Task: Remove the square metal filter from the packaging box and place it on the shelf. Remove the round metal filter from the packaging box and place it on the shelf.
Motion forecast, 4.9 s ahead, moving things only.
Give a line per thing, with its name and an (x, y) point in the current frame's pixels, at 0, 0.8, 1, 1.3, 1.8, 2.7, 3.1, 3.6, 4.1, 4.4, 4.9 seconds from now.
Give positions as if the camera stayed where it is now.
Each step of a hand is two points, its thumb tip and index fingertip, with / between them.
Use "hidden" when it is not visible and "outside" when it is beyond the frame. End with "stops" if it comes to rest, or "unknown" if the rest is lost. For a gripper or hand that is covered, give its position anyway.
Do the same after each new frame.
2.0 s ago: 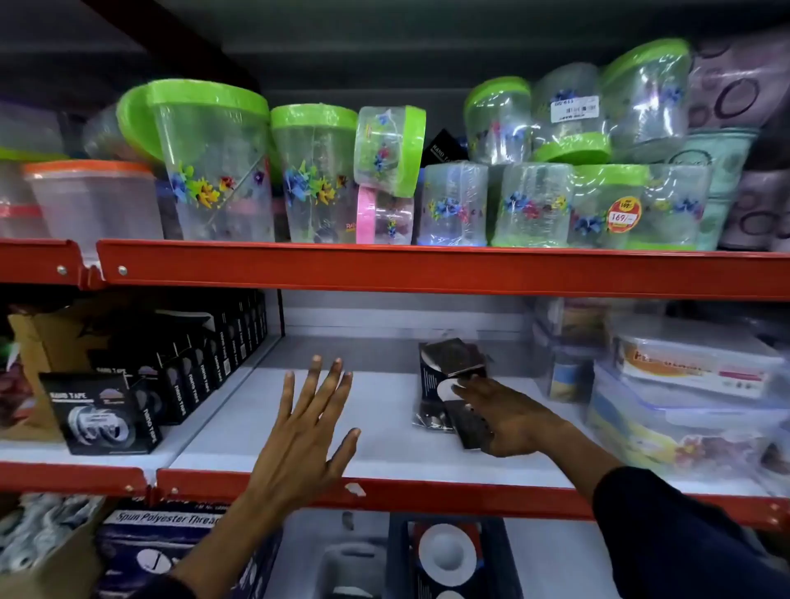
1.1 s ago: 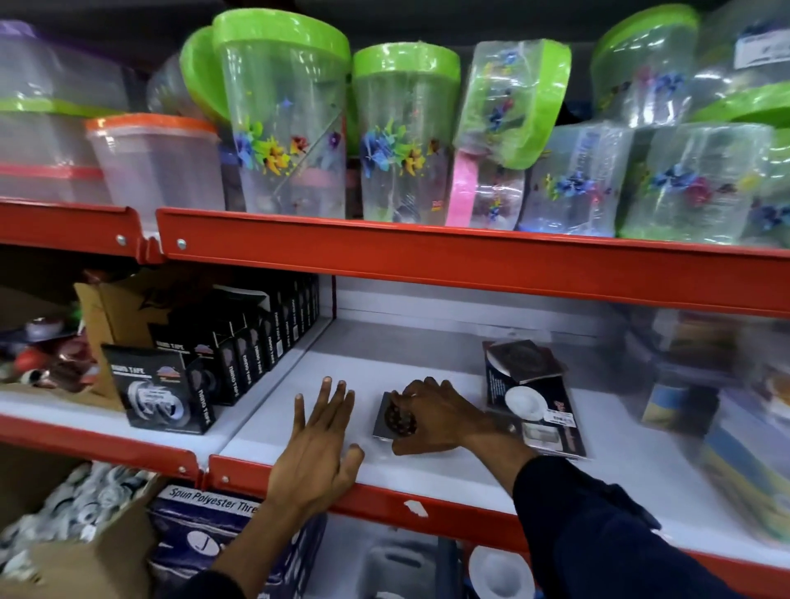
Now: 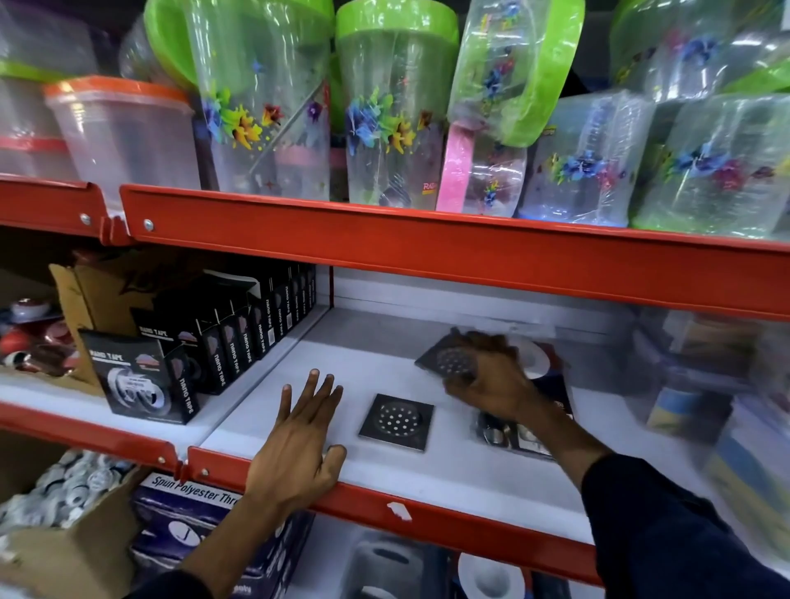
square metal drain filter: (452, 361) (403, 424) (403, 424) (403, 424) (403, 424) (393, 424) (388, 417) (398, 528) outside outside outside
black and red sink strainer pack with clear hang tab: (537, 395) (537, 395) (537, 395) (531, 398) (555, 432) (549, 441) stops
left hand: (335, 444)/(338, 383) (346, 446)/(346, 381) (412, 432)/(406, 371) (498, 423)/(486, 392) (506, 471)/(505, 436) (340, 430)/(334, 383) (336, 439)/(337, 387) (336, 437)/(334, 391) (333, 441)/(330, 397) stops
right hand: (446, 383)/(452, 335) (425, 426)/(436, 367) (488, 419)/(509, 368) (563, 429)/(590, 412) (594, 485)/(597, 501) (400, 446)/(410, 387) (397, 441)/(410, 380) (408, 593)/(418, 467) outside/(387, 580) outside/(379, 583) (377, 568)/(366, 535)

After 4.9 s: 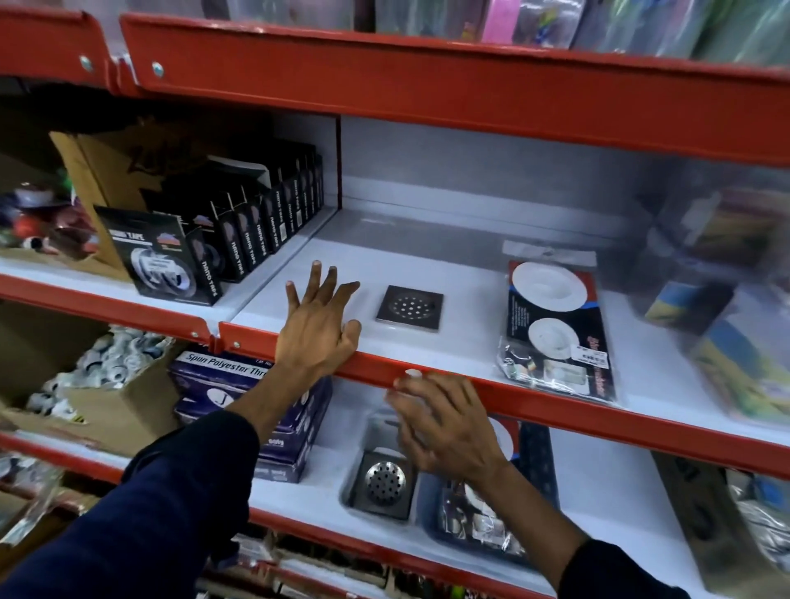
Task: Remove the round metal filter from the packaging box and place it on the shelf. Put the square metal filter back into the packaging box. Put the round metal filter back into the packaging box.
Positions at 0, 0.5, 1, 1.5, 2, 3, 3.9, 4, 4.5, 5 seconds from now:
square metal drain filter: (411, 308) (403, 307) (406, 347) (389, 463) (380, 481) (398, 491) stops
black and red sink strainer pack with clear hang tab: (554, 326) (554, 326) (554, 326) (554, 326) (554, 326) (552, 323) (538, 456) (533, 483) (507, 522) (513, 490)
left hand: (354, 317)/(352, 283) (350, 318)/(350, 280) (355, 317)/(351, 281) (350, 318)/(350, 283) (350, 317)/(349, 281) (507, 322)/(503, 311) (474, 480)/(473, 462) (467, 508)/(466, 493) (459, 535)/(463, 519) (488, 465)/(498, 449)
right hand: (398, 414)/(389, 389) (396, 330)/(409, 286) (401, 394)/(400, 314) (387, 503)/(381, 441) (378, 473)/(371, 436) (583, 332)/(599, 326) (594, 525)/(573, 490) (587, 556)/(565, 529) (555, 574)/(551, 552) (581, 463)/(570, 441)

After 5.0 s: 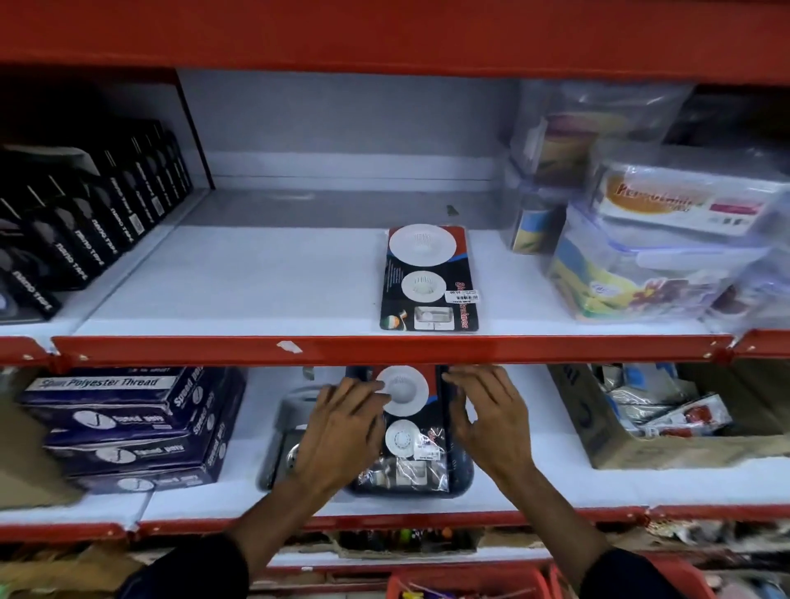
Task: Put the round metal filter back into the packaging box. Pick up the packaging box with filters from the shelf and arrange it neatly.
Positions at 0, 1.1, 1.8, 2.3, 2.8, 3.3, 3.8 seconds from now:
black and red sink strainer pack: (427, 278) (427, 298) (413, 483) (407, 424) (404, 425) stops
left hand: (379, 414)/(388, 397) (377, 324)/(370, 291) (368, 522)/(363, 496) (386, 434)/(374, 414) (378, 440)/(371, 413) (300, 472)/(317, 458) (309, 479)/(319, 478)
right hand: (459, 391)/(447, 374) (478, 317)/(497, 295) (462, 519)/(448, 500) (438, 429)/(444, 410) (445, 448)/(445, 409) (395, 462)/(385, 441) (379, 482)/(378, 460)

